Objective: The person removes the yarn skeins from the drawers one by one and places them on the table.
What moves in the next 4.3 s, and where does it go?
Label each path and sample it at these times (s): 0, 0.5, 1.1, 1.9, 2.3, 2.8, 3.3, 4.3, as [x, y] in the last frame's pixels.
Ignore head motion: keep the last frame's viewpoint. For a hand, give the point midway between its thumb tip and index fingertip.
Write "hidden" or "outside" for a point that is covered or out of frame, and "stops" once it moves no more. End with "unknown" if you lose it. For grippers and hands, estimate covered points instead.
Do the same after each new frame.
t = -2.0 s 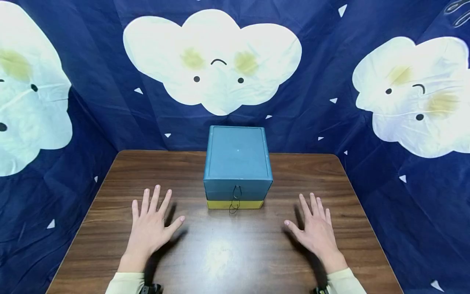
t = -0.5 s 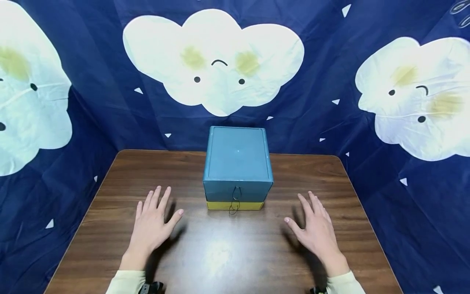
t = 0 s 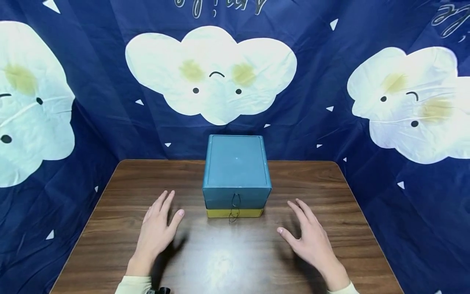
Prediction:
left hand: [171, 201] [175, 192] [182, 183] [189, 171] [195, 170] [200, 170] stops
right hand: [278, 215] [270, 215] [255, 215] [240, 212] [234, 211] [229, 211] [229, 211] [230, 225]

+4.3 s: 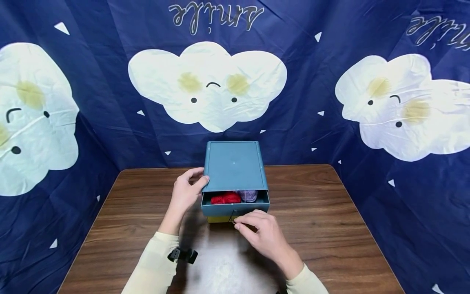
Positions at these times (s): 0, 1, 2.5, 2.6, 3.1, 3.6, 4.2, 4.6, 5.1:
teal plastic drawer with loop pull: [235, 207] [236, 221] [233, 223] stops
lavender yarn skein: [248, 196] [248, 196] [248, 196] [248, 196] [248, 196] [233, 210] [234, 212] [232, 209] [232, 207]
right hand: [229, 226] [228, 250] [235, 213] [234, 211] [234, 210] [234, 212] [234, 213] [234, 211] [234, 209]

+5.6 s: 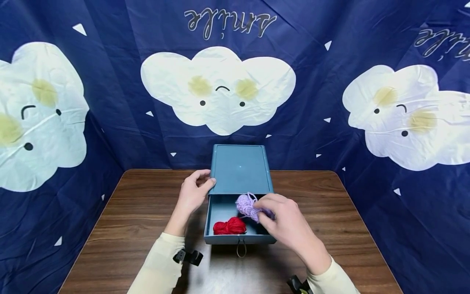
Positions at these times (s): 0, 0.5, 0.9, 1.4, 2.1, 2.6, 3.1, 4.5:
lavender yarn skein: [251, 207] [265, 204] [280, 202] [294, 205] [308, 217] [308, 227] [310, 235] [317, 234]
right hand: [250, 211] [267, 208] [282, 208] [292, 210] [306, 220] [306, 230] [308, 238] [303, 221]

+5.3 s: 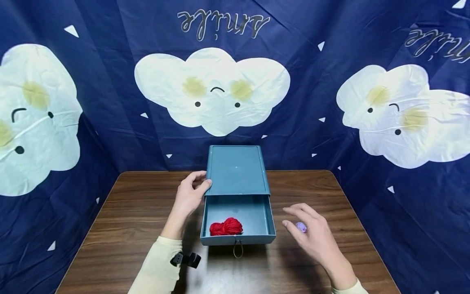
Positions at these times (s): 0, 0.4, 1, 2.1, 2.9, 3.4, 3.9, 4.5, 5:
red yarn skein: [226, 227] [226, 227] [226, 227] [226, 227] [225, 226] [226, 227] [227, 223] [235, 217] [253, 209]
right hand: [277, 217] [259, 218] [243, 219] [229, 223] [223, 225] [225, 226] [227, 220] [237, 217] [255, 210]

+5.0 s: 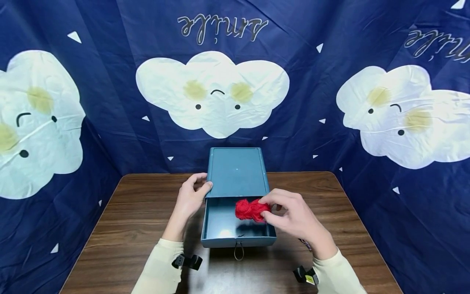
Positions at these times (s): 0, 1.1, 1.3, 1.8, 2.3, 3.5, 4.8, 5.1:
red yarn skein: [253, 210] [283, 207] [286, 208] [291, 218] [292, 225] [292, 239] [288, 240] [288, 240]
right hand: [255, 211] [287, 211] [290, 212] [295, 222] [294, 230] [291, 242] [280, 239] [272, 239]

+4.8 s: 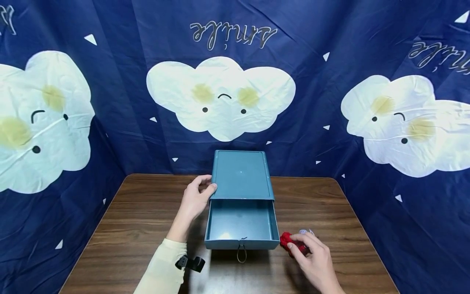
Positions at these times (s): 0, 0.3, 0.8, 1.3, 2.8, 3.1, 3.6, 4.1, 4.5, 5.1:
teal plastic drawer with loop pull: [242, 232] [242, 232] [242, 232] [242, 232] [242, 232] [242, 230] [242, 225] [242, 219] [243, 213] [242, 211]
right hand: [284, 243] [278, 242] [273, 250] [265, 255] [239, 263] [237, 261] [238, 250] [239, 235] [239, 225] [239, 216]

